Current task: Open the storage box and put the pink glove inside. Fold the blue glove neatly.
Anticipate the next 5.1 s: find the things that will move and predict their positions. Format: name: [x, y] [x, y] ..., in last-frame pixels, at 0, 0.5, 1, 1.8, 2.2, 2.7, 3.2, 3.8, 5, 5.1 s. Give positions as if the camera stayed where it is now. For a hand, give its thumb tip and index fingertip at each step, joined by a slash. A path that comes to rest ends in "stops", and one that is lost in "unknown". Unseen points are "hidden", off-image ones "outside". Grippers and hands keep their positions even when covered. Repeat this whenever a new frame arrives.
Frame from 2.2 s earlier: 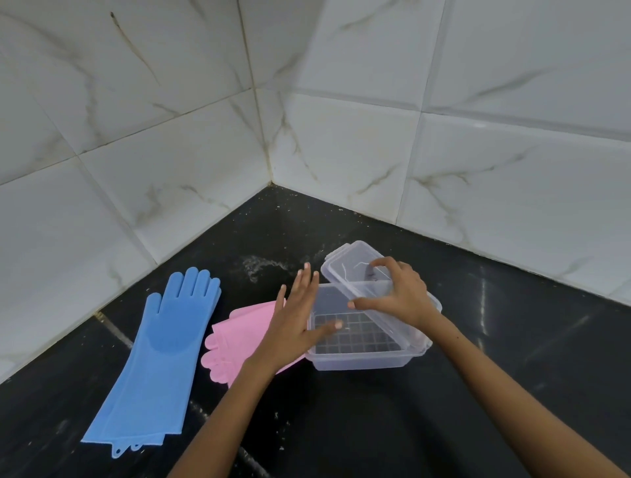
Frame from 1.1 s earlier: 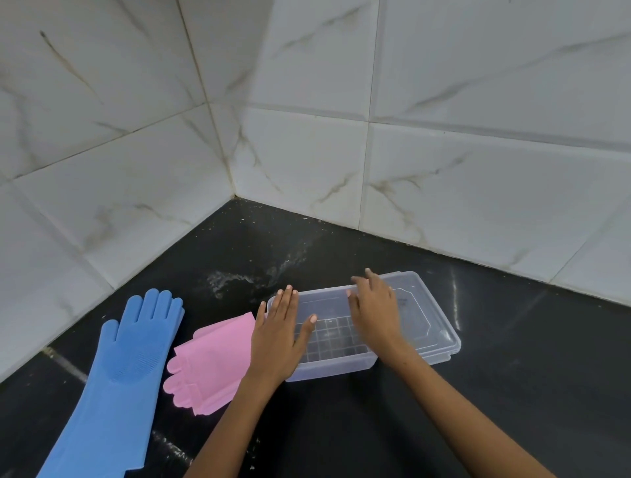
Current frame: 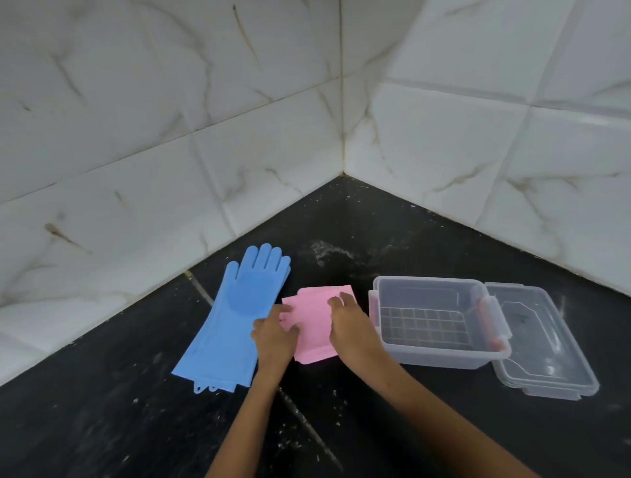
folded pink rubber gloves: [314, 322] [303, 323] [292, 307] [428, 306] [424, 307] [422, 317] [426, 321] [427, 321] [427, 314] [427, 314]
left hand: [292, 323]/[291, 308] [290, 332]/[285, 310] [265, 314]/[258, 293] [390, 305]/[382, 277] [388, 307]/[395, 298] [387, 308]/[394, 307] [407, 331]/[414, 310] [403, 333]/[418, 304] [264, 350]/[256, 335] [255, 346]/[254, 336]
right hand: [332, 320]/[330, 292] [331, 320]/[338, 289] [325, 292]/[321, 263] [459, 302]/[457, 280] [446, 307]/[443, 282] [438, 331]/[419, 307] [455, 331]/[446, 317] [454, 318]/[446, 315] [274, 326]/[276, 324] [262, 317]/[269, 315]

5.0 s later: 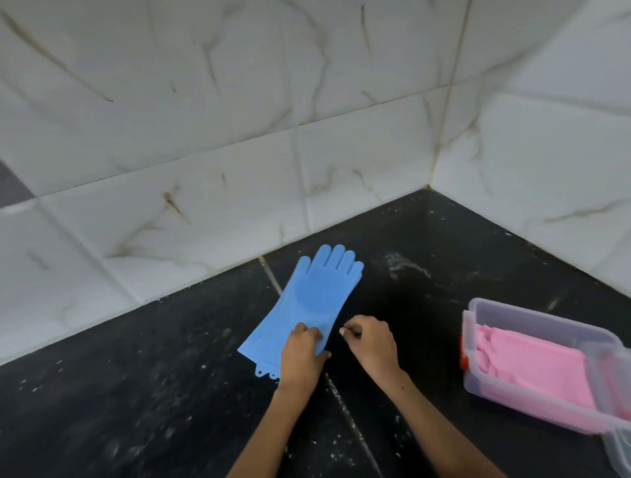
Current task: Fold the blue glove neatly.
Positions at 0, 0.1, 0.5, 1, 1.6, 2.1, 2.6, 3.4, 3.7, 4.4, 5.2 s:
blue rubber glove: [306, 309] [302, 307] [319, 315] [354, 349] [354, 351] [358, 371] [358, 362] [341, 375] [337, 386] [366, 361] [382, 366]
blue rubber glove: [261, 338] [261, 338] [261, 338] [261, 338] [277, 303] [344, 307] [379, 323] [362, 345] [360, 358] [313, 378] [308, 382]
left hand: [328, 350]/[321, 333] [319, 343]/[320, 333] [333, 339]/[340, 340] [316, 323]/[318, 325] [298, 262]/[304, 267] [363, 250]/[368, 252] [352, 319]/[356, 322] [309, 337]/[319, 334] [333, 337]/[323, 335] [283, 343]/[277, 342] [339, 338]/[332, 329]
right hand: [343, 328]/[344, 327] [332, 317]/[338, 316] [344, 315]/[349, 306] [356, 327]/[355, 309] [341, 330]/[335, 310] [379, 284]/[377, 272] [364, 264]/[339, 266] [398, 322]/[394, 324] [389, 342]/[391, 336] [374, 343]/[379, 342] [373, 325]/[374, 313]

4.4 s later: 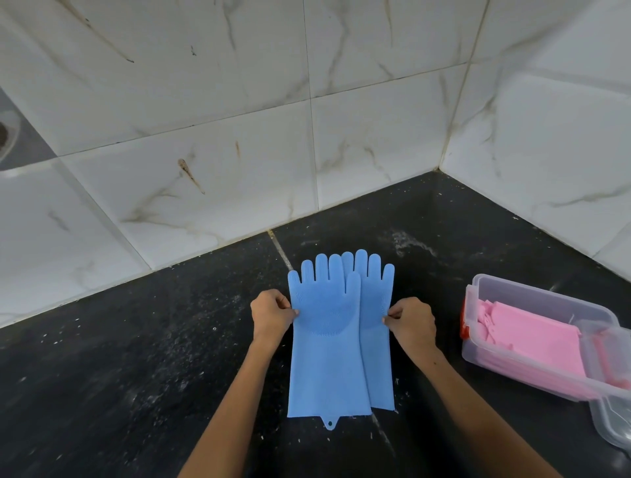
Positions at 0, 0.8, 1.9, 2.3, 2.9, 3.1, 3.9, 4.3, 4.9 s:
blue rubber glove: [375, 333] [390, 338] [398, 336] [397, 336] [397, 336] [399, 336] [389, 332] [321, 343] [320, 342]
left hand: [296, 312]/[291, 310] [350, 311]/[343, 302] [348, 313]/[344, 286] [349, 314]/[343, 286] [350, 307]/[351, 286] [395, 306]/[394, 301] [383, 289]/[373, 298] [292, 320]/[287, 327] [295, 315]/[288, 309]
right hand: [384, 317]/[389, 316] [383, 300]/[385, 289] [371, 307]/[378, 284] [374, 311]/[381, 289] [388, 335]/[394, 308] [426, 361]/[427, 347] [387, 354]/[393, 330] [330, 337]/[341, 324] [347, 306]/[350, 304]

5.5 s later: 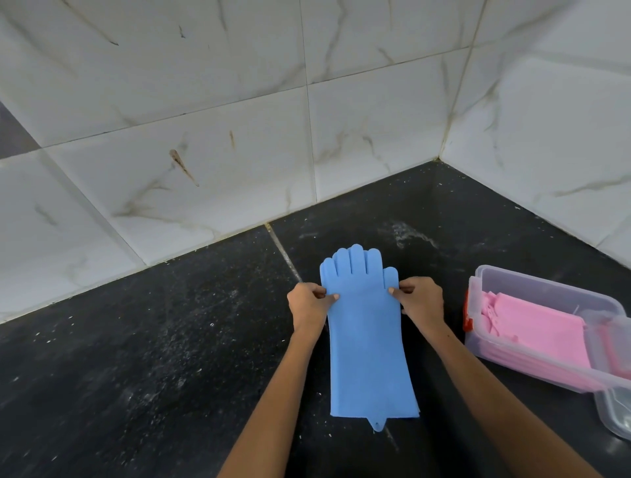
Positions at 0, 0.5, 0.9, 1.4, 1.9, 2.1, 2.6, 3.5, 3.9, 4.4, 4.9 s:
blue rubber glove: [367, 337] [362, 336] [359, 334] [361, 334] [359, 336] [362, 336] [361, 336] [356, 309] stops
blue rubber glove: [363, 339] [360, 338] [356, 336] [358, 336] [358, 337] [360, 338] [359, 338] [356, 317] [357, 318] [357, 314] [354, 313]
left hand: [338, 296]/[328, 290] [325, 296]/[324, 293] [319, 297]/[316, 295] [331, 340]/[328, 334] [325, 344]/[330, 338] [330, 341]/[336, 336] [325, 345]/[337, 330] [320, 330]/[325, 329] [328, 339]/[328, 335] [327, 327]/[326, 332] [338, 313]/[338, 288]
right hand: [391, 288]/[395, 287] [386, 287]/[390, 283] [380, 285]/[385, 280] [396, 351]/[399, 344] [393, 355]/[396, 349] [396, 344]/[393, 334] [395, 344]/[380, 330] [391, 334]/[392, 328] [395, 334]/[395, 327] [389, 331]/[399, 312] [346, 316]/[346, 286]

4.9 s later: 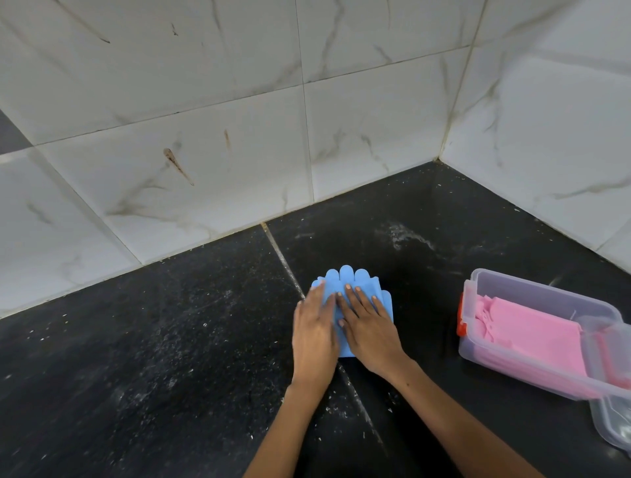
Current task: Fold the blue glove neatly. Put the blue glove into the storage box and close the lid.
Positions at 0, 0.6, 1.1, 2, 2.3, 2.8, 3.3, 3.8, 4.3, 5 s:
blue rubber glove: [347, 311] [353, 313] [356, 309] [363, 294] [365, 293] [366, 297] [363, 302] [362, 301] [362, 300] [477, 286]
blue rubber glove: [347, 315] [353, 317] [356, 311] [363, 294] [365, 293] [366, 297] [363, 302] [362, 301] [362, 300] [477, 286]
left hand: [331, 315]/[331, 290] [338, 313]/[338, 285] [336, 308]/[342, 284] [357, 293]/[364, 270] [359, 289]/[364, 265] [343, 278]/[349, 263] [339, 299]/[330, 279] [335, 306]/[328, 282] [335, 306]/[326, 283] [434, 277]/[432, 244]
right hand: [340, 318]/[340, 288] [362, 311]/[375, 279] [351, 351]/[340, 329] [369, 293]/[385, 273] [373, 294]/[386, 271] [388, 305]/[397, 283] [395, 294]/[391, 274] [395, 293]/[391, 273] [398, 292]/[396, 270] [527, 289]/[528, 262]

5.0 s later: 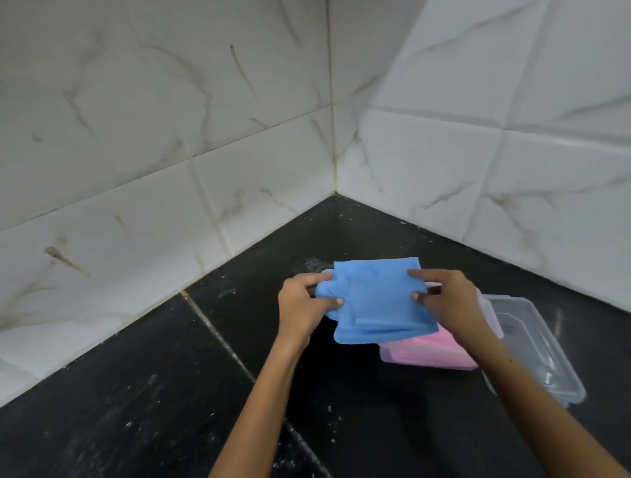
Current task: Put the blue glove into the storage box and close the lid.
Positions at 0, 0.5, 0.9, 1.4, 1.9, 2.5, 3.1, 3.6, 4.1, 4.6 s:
clear plastic lid: [530, 345] [530, 345] [530, 345] [530, 345] [530, 345] [530, 345] [495, 350] [492, 329] [394, 331] [401, 327]
clear plastic storage box: [439, 335] [439, 335] [439, 335] [439, 335] [430, 322] [403, 329] [413, 332] stops
blue rubber glove: [380, 301] [445, 309] [439, 308] [436, 318] [431, 318] [403, 325] stops
blue rubber glove: [380, 301] [445, 309] [439, 308] [436, 318] [431, 318] [403, 325] stops
left hand: [340, 304]/[333, 275] [407, 314]/[399, 287] [407, 318]/[404, 302] [429, 326]/[432, 303] [422, 344]/[418, 307] [391, 353]/[397, 316] [492, 333]/[499, 312] [491, 299]/[507, 278] [370, 284]/[370, 263] [360, 316]/[355, 290]
right hand: [413, 294]/[409, 271] [475, 316]/[471, 293] [444, 322]/[438, 288] [439, 337]/[430, 309] [437, 344]/[425, 314] [412, 350]/[401, 327] [480, 349]/[542, 328] [498, 326]/[531, 320] [422, 361]/[398, 301] [422, 367]/[390, 302]

